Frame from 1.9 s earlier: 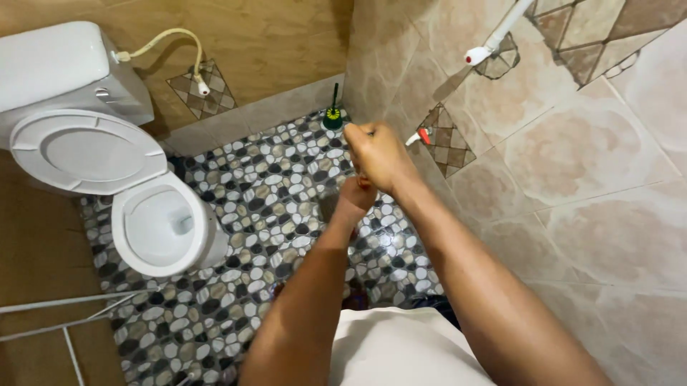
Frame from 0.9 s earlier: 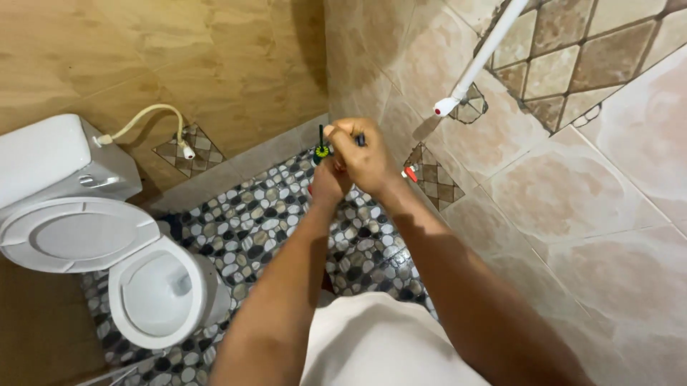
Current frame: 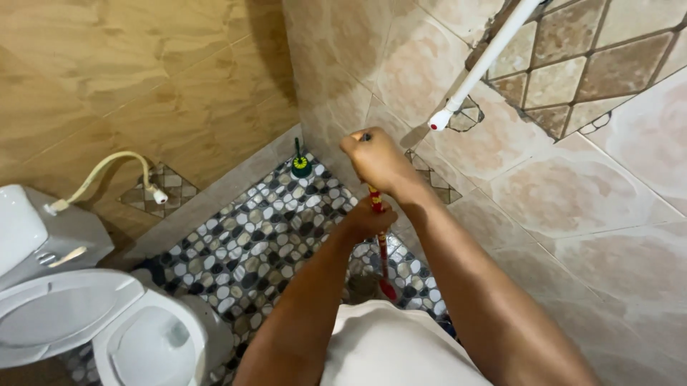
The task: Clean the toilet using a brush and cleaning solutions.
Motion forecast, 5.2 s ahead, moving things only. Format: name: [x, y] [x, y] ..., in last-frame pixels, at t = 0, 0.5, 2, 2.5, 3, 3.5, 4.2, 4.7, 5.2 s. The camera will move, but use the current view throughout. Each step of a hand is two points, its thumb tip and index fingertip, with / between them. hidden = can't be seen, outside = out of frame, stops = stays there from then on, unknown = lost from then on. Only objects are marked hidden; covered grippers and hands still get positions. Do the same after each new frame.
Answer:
mop with red flower-patterned handle: [378, 206] [364, 171] [424, 262] [321, 247] [234, 224] [180, 212] [145, 255] [86, 281] [136, 256]
left hand: [394, 215]/[385, 223] [377, 168]/[370, 171] [425, 246]/[412, 245] [332, 232]/[329, 240] [259, 209]/[262, 219] [217, 195]/[218, 196] [171, 233]/[180, 241] [129, 228]/[139, 231] [160, 243]/[175, 247]
right hand: [346, 144]/[361, 163] [361, 139]/[379, 161] [442, 256]/[457, 275] [293, 215]/[311, 237] [166, 202]/[191, 211] [121, 206]/[151, 215] [49, 245]/[63, 249] [31, 262]/[65, 264] [9, 247]/[44, 246]

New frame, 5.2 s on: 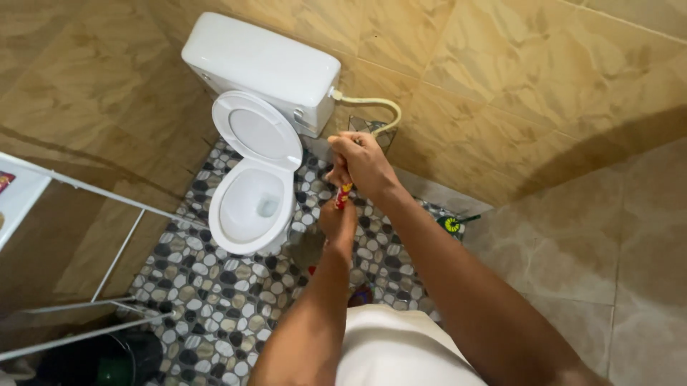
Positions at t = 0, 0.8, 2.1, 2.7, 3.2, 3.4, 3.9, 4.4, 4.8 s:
mop with red flower-patterned handle: [341, 198] [307, 185] [171, 305] outside outside outside outside [59, 293] [69, 193]
left hand: [347, 195]/[346, 204] [333, 179]/[332, 173] [206, 303]/[196, 299] [231, 345]/[237, 345] [131, 341]/[136, 333] [125, 333]/[131, 329] [140, 341]/[153, 343] [115, 256]/[132, 259] [125, 172]/[133, 181]
right hand: [331, 139]/[342, 159] [328, 173]/[334, 187] [96, 360]/[125, 368] outside outside outside outside outside outside

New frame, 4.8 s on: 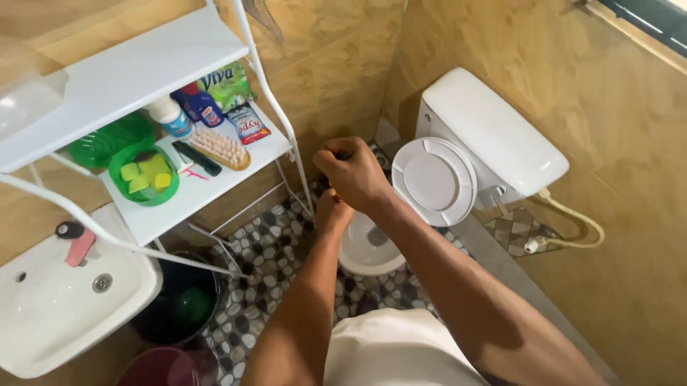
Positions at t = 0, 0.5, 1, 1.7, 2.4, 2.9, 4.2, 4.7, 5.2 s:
mop with red flower-patterned handle: [335, 195] [363, 104] [352, 105] [344, 82] [358, 82] [352, 98] [354, 95] [390, 26] [383, 83]
left hand: [354, 185]/[346, 190] [376, 124]/[359, 109] [367, 118]/[359, 130] [360, 101]/[356, 115] [380, 100]/[378, 108] [361, 115]/[355, 131] [366, 121]/[354, 133] [395, 55]/[389, 54] [393, 107]/[390, 106]
right hand: [320, 157]/[336, 172] [345, 84]/[359, 99] [346, 34]/[351, 54] [336, 7]/[337, 26] [357, 29]/[359, 47] [353, 20]/[351, 36] [359, 19]/[356, 34] outside [397, 36]/[396, 45]

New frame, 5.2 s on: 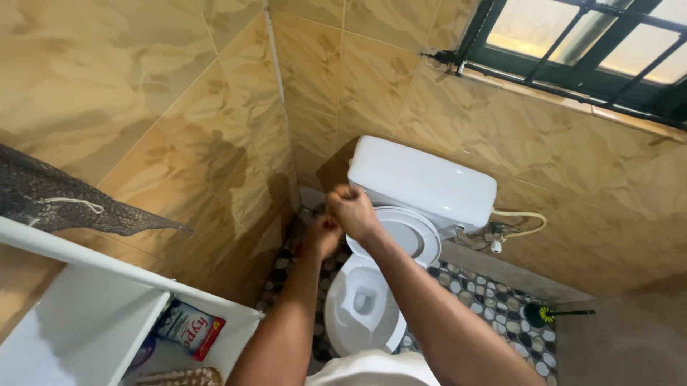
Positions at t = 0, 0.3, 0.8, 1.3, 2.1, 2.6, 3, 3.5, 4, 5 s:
mop with red flower-patterned handle: [328, 223] [325, 238] [329, 240] [321, 209] [283, 257] [290, 326] [296, 372] outside outside outside
left hand: [343, 225]/[338, 220] [337, 230]/[330, 233] [337, 234]/[335, 248] [335, 214]/[326, 202] [311, 274]/[306, 259] [311, 311]/[312, 313] [316, 347]/[317, 348] outside outside outside
right hand: [331, 198]/[334, 210] [310, 196]/[318, 212] [305, 195]/[322, 209] [299, 217]/[316, 228] [250, 268]/[269, 286] [254, 292]/[271, 313] [257, 362]/[278, 370] outside outside outside

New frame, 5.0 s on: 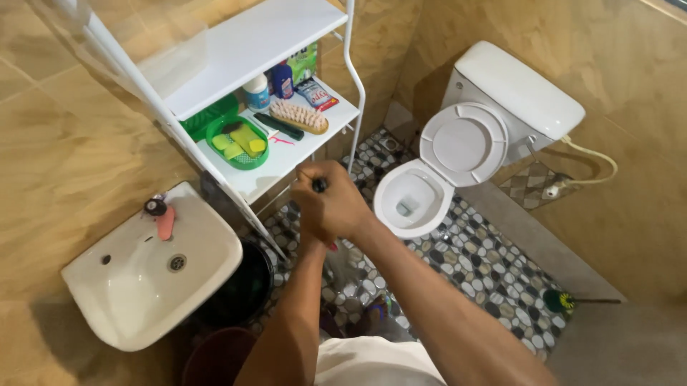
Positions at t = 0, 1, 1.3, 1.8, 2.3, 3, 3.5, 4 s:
mop with red flower-patterned handle: [331, 246] [415, 359] outside outside [373, 367] [317, 356] [337, 379] [344, 358]
left hand: [339, 198]/[322, 180] [407, 302]/[402, 294] [419, 307]/[409, 301] [445, 308]/[438, 303] [379, 331]/[378, 336] [364, 317]/[354, 300] [352, 357]/[349, 366] [363, 322]/[359, 323]
right hand: [295, 189]/[313, 204] [378, 314]/[395, 328] [417, 314]/[427, 306] [472, 362]/[470, 347] [347, 355]/[366, 377] [335, 336]/[338, 340] [298, 365]/outside [317, 370]/[334, 384]

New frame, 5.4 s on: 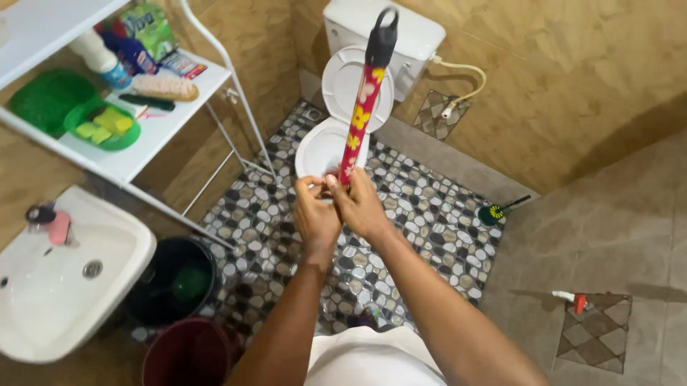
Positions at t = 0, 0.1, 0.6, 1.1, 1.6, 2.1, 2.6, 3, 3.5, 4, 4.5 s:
mop with red flower-patterned handle: [350, 159] [352, 158] [427, 129] [485, 252] outside outside outside outside outside outside outside
left hand: [339, 183]/[324, 179] [346, 191]/[325, 184] [390, 208]/[390, 206] [447, 281]/[446, 280] outside outside outside outside outside outside outside
right hand: [331, 180]/[332, 173] [335, 177]/[337, 174] [402, 126]/[411, 126] [439, 266]/[444, 254] outside outside outside outside outside outside outside

